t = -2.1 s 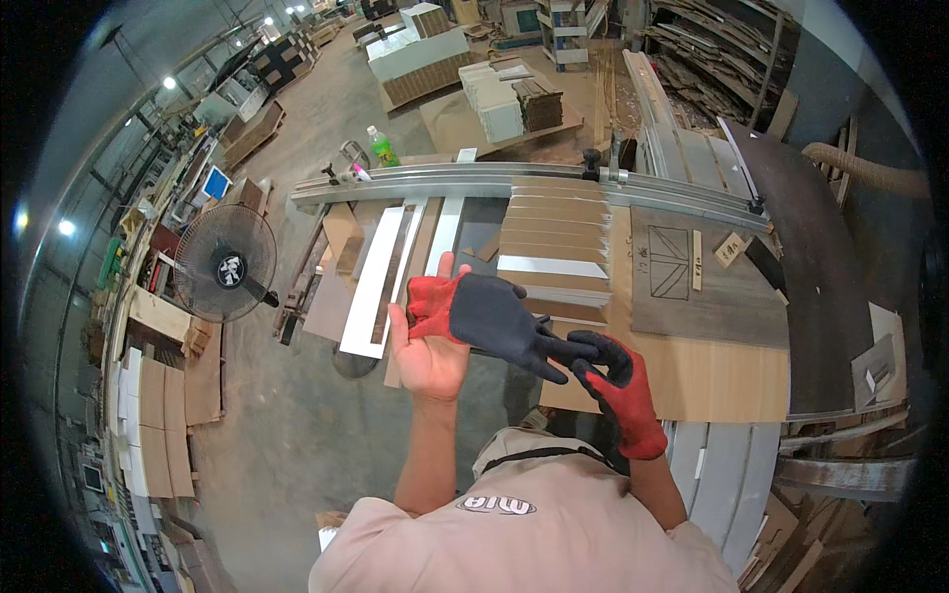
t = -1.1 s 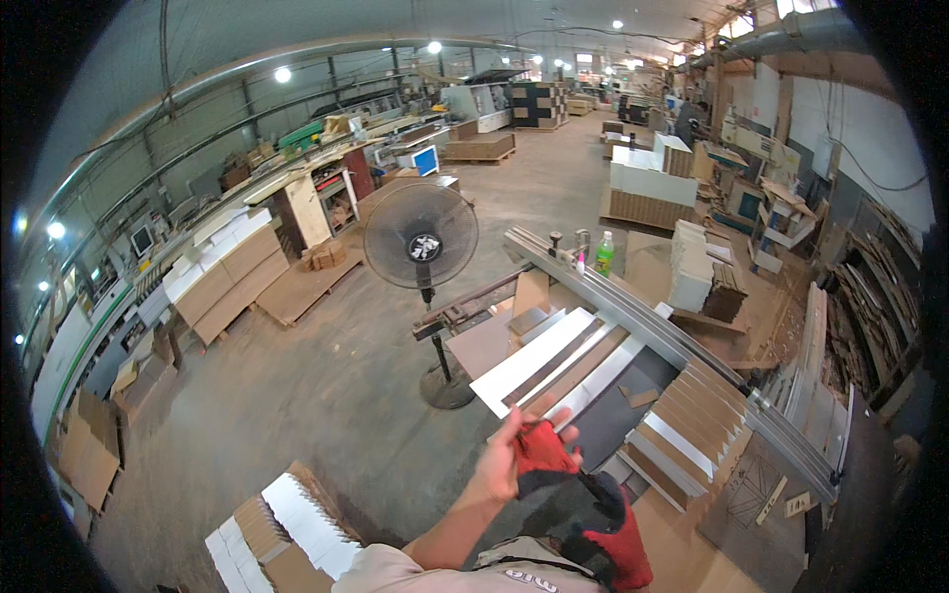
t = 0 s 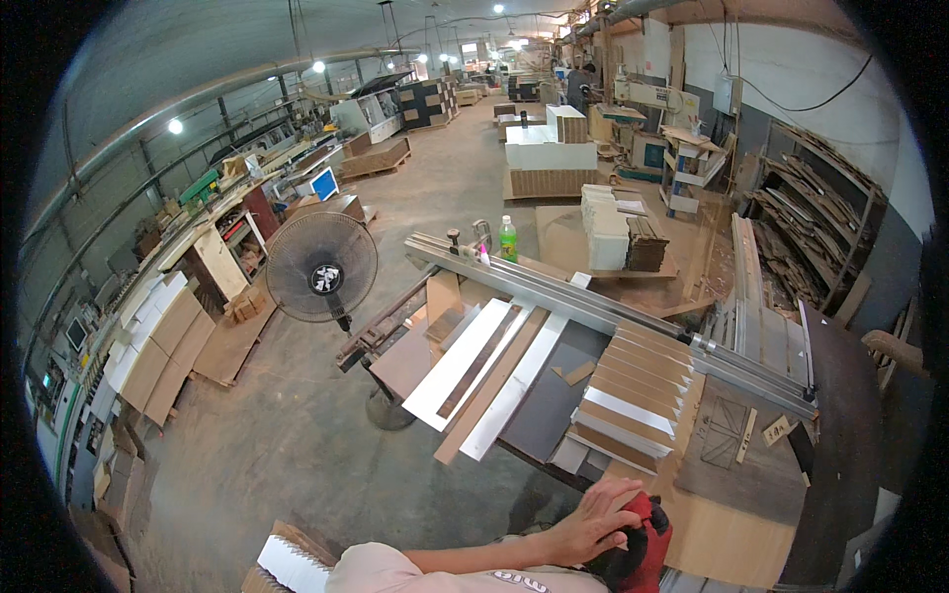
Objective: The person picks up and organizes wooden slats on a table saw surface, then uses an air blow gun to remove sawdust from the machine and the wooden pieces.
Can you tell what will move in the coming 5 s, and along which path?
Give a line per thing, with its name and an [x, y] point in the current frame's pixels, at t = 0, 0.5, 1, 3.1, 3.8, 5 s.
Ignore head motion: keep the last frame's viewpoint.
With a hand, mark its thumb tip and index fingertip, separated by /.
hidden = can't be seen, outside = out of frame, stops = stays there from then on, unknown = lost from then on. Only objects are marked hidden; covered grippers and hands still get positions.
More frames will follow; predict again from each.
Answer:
left hand: [627, 539]/[640, 517] [628, 565]/[631, 537] [674, 532]/[681, 503] [634, 370]/[655, 346] [635, 457]/[687, 466] outside
right hand: [631, 519]/[625, 512] [662, 507]/[666, 512] [683, 505]/[689, 508] [580, 527]/[593, 524] [574, 535]/[568, 519] [643, 592]/[626, 574]

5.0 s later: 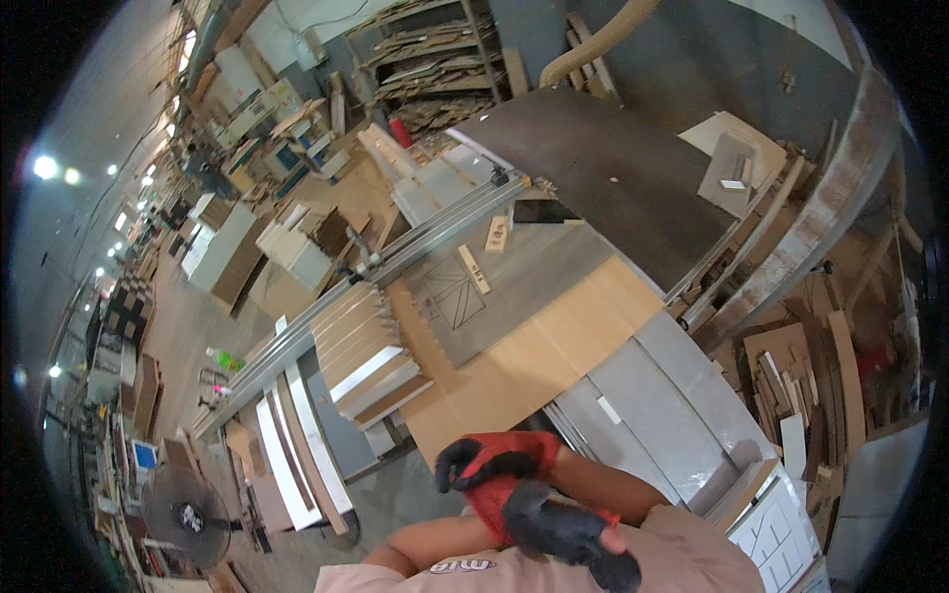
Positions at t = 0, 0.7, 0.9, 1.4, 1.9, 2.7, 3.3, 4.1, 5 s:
bundle of wooden slats: [394, 403] [394, 403] [394, 403] [402, 398] [403, 395] [405, 395] [411, 401] [435, 396] [466, 348]
left hand: [582, 533]/[590, 549] [393, 430]/[399, 422] [373, 427]/[372, 429] [378, 424]/[374, 423] [372, 418]/[373, 416] [372, 414]/[372, 414] [384, 419]/[383, 420] [426, 469]/[416, 448] [474, 443]/[472, 415]
right hand: [470, 489]/[448, 486] [491, 411]/[487, 408] [465, 399]/[466, 385] [447, 385]/[449, 377] [444, 380]/[445, 371] [448, 387]/[450, 373] [457, 382]/[457, 369] [442, 379]/[439, 370] [467, 357]/[452, 333]

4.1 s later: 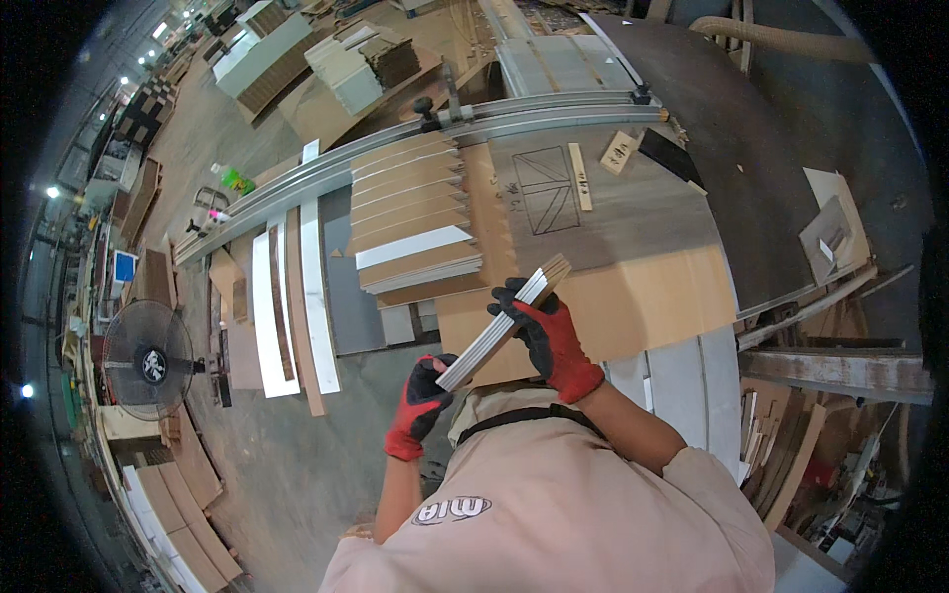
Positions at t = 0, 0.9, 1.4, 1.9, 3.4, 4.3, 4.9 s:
bundle of wooden slats: [501, 326] [595, 316] [642, 319] [672, 330] [675, 185] stops
left hand: [447, 394]/[441, 364] [540, 409]/[541, 369] [570, 414]/[579, 368] [604, 409]/[620, 366] [653, 198]/[660, 178] [657, 184]/[666, 173] [646, 193]/[661, 173]
right hand: [513, 306]/[508, 288] [597, 326]/[578, 278] [643, 328]/[627, 281] [673, 333]/[689, 293] [715, 220]/[717, 224] [712, 231]/[720, 222] [706, 230]/[720, 205]

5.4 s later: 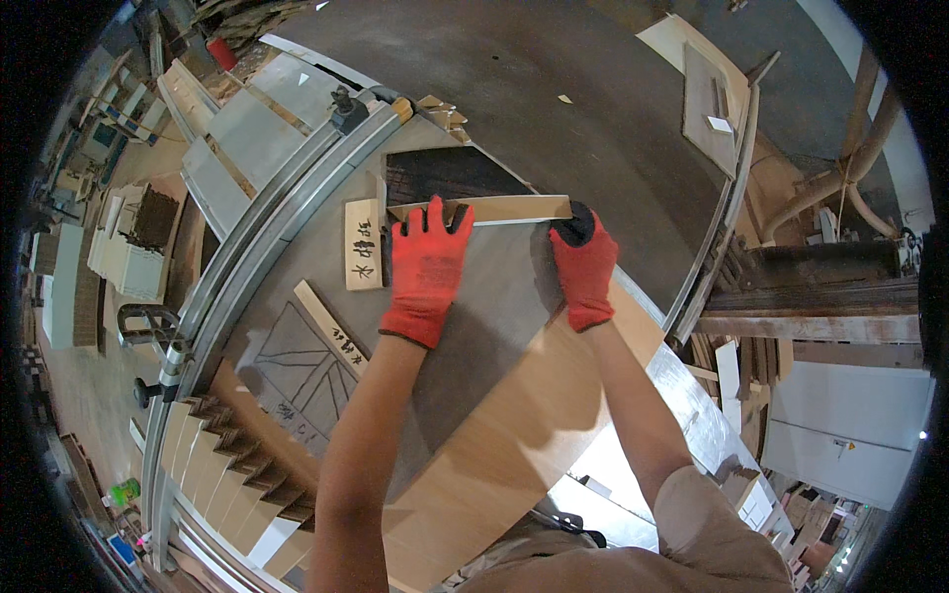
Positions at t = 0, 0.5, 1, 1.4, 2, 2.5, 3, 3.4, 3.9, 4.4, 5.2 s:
left hand: [453, 242]/[459, 208] [443, 245]/[456, 206] [447, 245]/[454, 207] [461, 247]/[453, 214] [478, 246]/[459, 210] [458, 252]/[450, 212] [457, 293]/[425, 250] [298, 231]/[238, 196] [300, 227]/[240, 198] stops
right hand: [548, 229]/[578, 203] [569, 232]/[564, 184] [564, 234]/[554, 187] [566, 226]/[556, 186] [560, 219]/[579, 213] [486, 260]/[495, 220] [459, 239]/[453, 216] [439, 236]/[435, 210] [438, 234]/[434, 212] [430, 229]/[427, 205] [429, 228]/[424, 202]

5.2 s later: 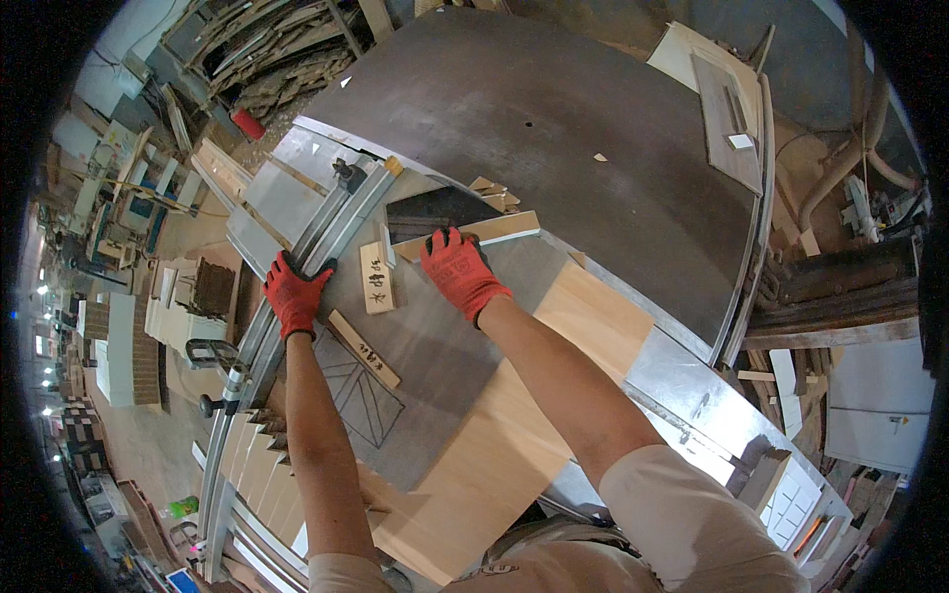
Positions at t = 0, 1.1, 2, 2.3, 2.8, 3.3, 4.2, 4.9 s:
bundle of wooden slats: [467, 234] [469, 237] [463, 240] [454, 239] [457, 241] [489, 263] [731, 483] [737, 489]
bundle of wooden slats: [762, 482] [762, 482] [762, 482] [762, 482] [762, 482] [762, 482] [762, 482] [794, 530]
left hand: [329, 273]/[280, 252] [329, 270]/[279, 251] [334, 267]/[288, 250] [327, 269]/[279, 252] [467, 255]/[472, 265] [496, 272]/[498, 268] [725, 473]/[729, 447] [732, 480]/[734, 454]
right hand: [434, 262]/[427, 242] [437, 261]/[429, 239] [448, 259]/[441, 242] [445, 261]/[438, 241] [533, 244]/[535, 201] [541, 286]/[550, 252] [704, 555]/[707, 556] [735, 543]/[753, 545]

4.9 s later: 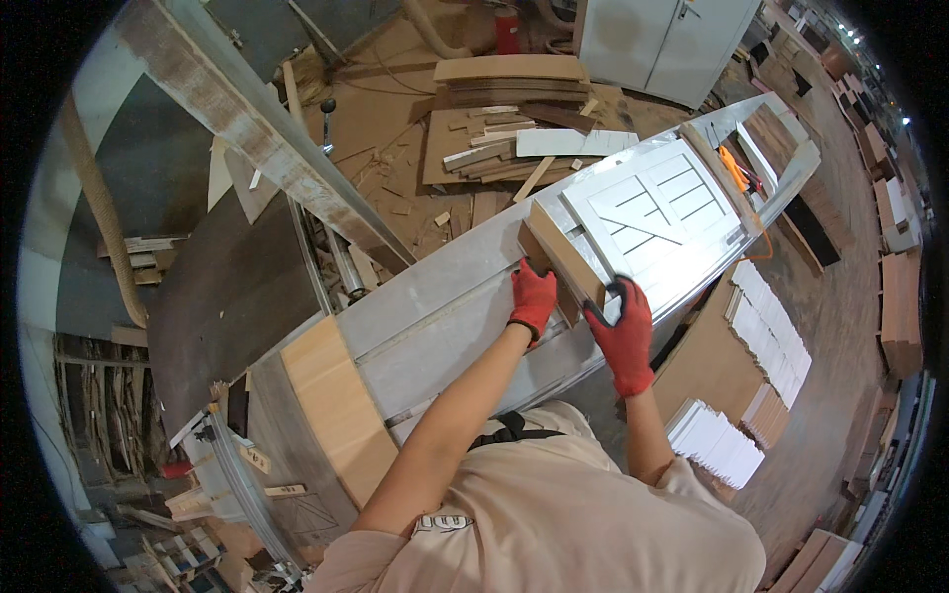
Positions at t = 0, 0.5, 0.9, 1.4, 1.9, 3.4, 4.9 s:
orange air blow gun: [733, 168] [733, 168] [733, 168] [733, 168] [732, 172] [723, 283] [223, 413]
left hand: [549, 272]/[528, 258] [496, 339]/[493, 325] [413, 403]/[407, 388] [449, 432]/[433, 410] [468, 416]/[441, 389] [466, 409]/[443, 394] [390, 451]/[374, 451]
right hand: [589, 309]/[611, 287] [531, 239]/[553, 222] [520, 233]/[553, 196] [667, 182]/[687, 170] [736, 192]/[746, 192] [638, 325]/[602, 304] [235, 413]/[248, 408]

